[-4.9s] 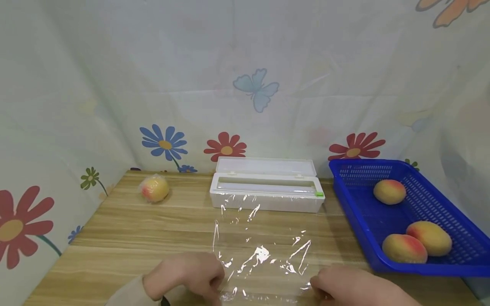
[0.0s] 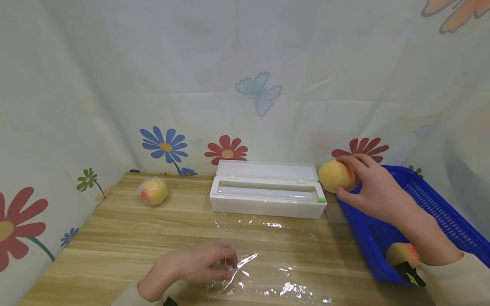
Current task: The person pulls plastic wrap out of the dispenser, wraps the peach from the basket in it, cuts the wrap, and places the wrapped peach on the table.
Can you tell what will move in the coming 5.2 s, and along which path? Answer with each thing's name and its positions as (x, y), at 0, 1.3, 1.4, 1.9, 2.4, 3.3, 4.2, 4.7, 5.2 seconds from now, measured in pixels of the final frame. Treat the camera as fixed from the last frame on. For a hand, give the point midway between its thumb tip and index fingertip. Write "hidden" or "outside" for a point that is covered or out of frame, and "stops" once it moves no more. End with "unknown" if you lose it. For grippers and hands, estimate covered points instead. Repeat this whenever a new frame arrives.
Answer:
yellow-red peach: (337, 177) (262, 266) (261, 267) (261, 270) (259, 268) (257, 262) (261, 255) (262, 248) (262, 244)
clear plastic wrap sheet: (268, 259) (268, 259) (268, 259) (264, 254) (263, 250) (264, 240) stops
left hand: (237, 269) (251, 263) (252, 265) (242, 278) (236, 282) (241, 264) (242, 257) (244, 250) (253, 238)
right hand: (337, 176) (265, 263) (264, 265) (265, 269) (263, 266) (266, 262) (272, 246) (272, 239) (271, 235)

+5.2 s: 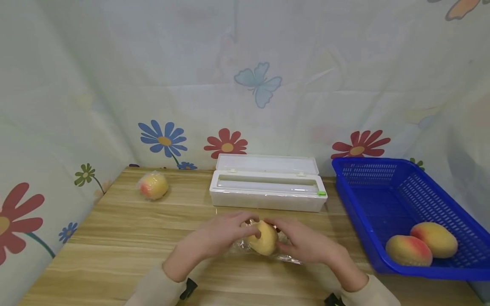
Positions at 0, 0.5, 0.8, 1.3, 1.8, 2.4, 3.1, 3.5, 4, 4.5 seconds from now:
yellow-red peach: (263, 238) (262, 236) (261, 232) (261, 232) (259, 232) (263, 227) (266, 219) (266, 216) (268, 212) (263, 208)
clear plastic wrap sheet: (265, 235) (265, 234) (265, 232) (265, 227) (263, 224) (263, 221) (268, 215) (268, 212) (269, 209) (268, 205)
left hand: (254, 232) (255, 227) (255, 222) (258, 219) (255, 218) (242, 212) (261, 218) (268, 218) (270, 212) (267, 207)
right hand: (272, 229) (275, 228) (280, 228) (267, 238) (265, 227) (268, 218) (270, 210) (272, 203) (271, 198) (270, 196)

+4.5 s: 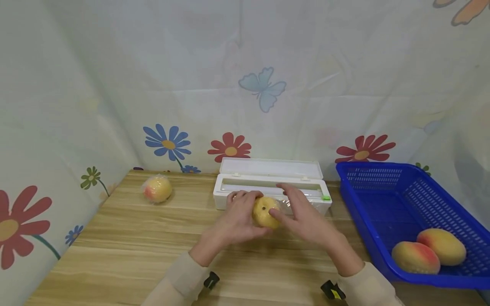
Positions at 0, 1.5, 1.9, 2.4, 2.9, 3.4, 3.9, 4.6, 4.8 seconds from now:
yellow-red peach: (267, 212) (269, 200) (265, 196) (263, 192) (265, 189) (268, 189) (269, 192) (270, 201) (269, 207)
clear plastic wrap sheet: (272, 209) (270, 199) (280, 198) (281, 195) (282, 192) (283, 191) (284, 194) (286, 203) (286, 208)
left hand: (271, 212) (271, 200) (269, 198) (268, 193) (270, 190) (272, 190) (273, 193) (275, 202) (275, 206)
right hand: (274, 200) (276, 199) (306, 200) (315, 199) (316, 202) (316, 201) (315, 201) (325, 198) (324, 198)

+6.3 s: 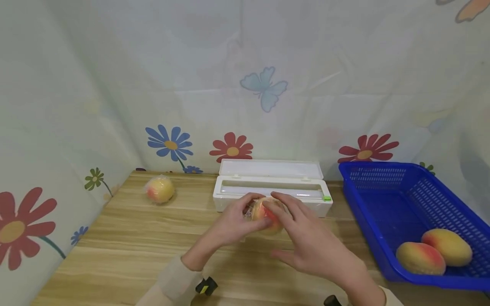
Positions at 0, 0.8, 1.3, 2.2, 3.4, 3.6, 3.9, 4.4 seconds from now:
clear plastic wrap sheet: (266, 213) (267, 214) (270, 212) (276, 209) (284, 208) (284, 211) (285, 212) (284, 220)
left hand: (273, 207) (268, 203) (270, 216) (271, 207) (270, 206) (271, 209) (271, 209) (271, 218)
right hand: (271, 223) (271, 214) (273, 210) (278, 198) (319, 199) stops

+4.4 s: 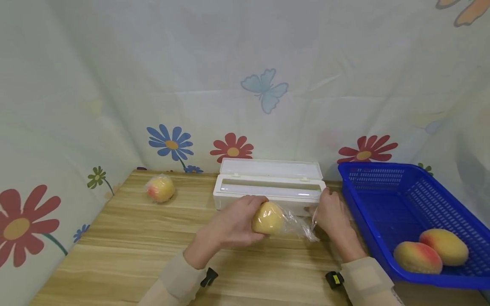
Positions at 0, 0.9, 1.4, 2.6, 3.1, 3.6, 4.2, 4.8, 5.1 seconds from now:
yellow-red peach: (268, 218) (271, 245) (271, 242) (264, 266) stops
clear plastic wrap sheet: (283, 218) (273, 231) (275, 231) (271, 240) stops
left hand: (271, 217) (272, 243) (273, 241) (270, 232) (272, 261) (263, 229) (225, 190) stops
right hand: (319, 200) (319, 200) (317, 200) (315, 204) (316, 213) (319, 218) (322, 222) (322, 222) (329, 214)

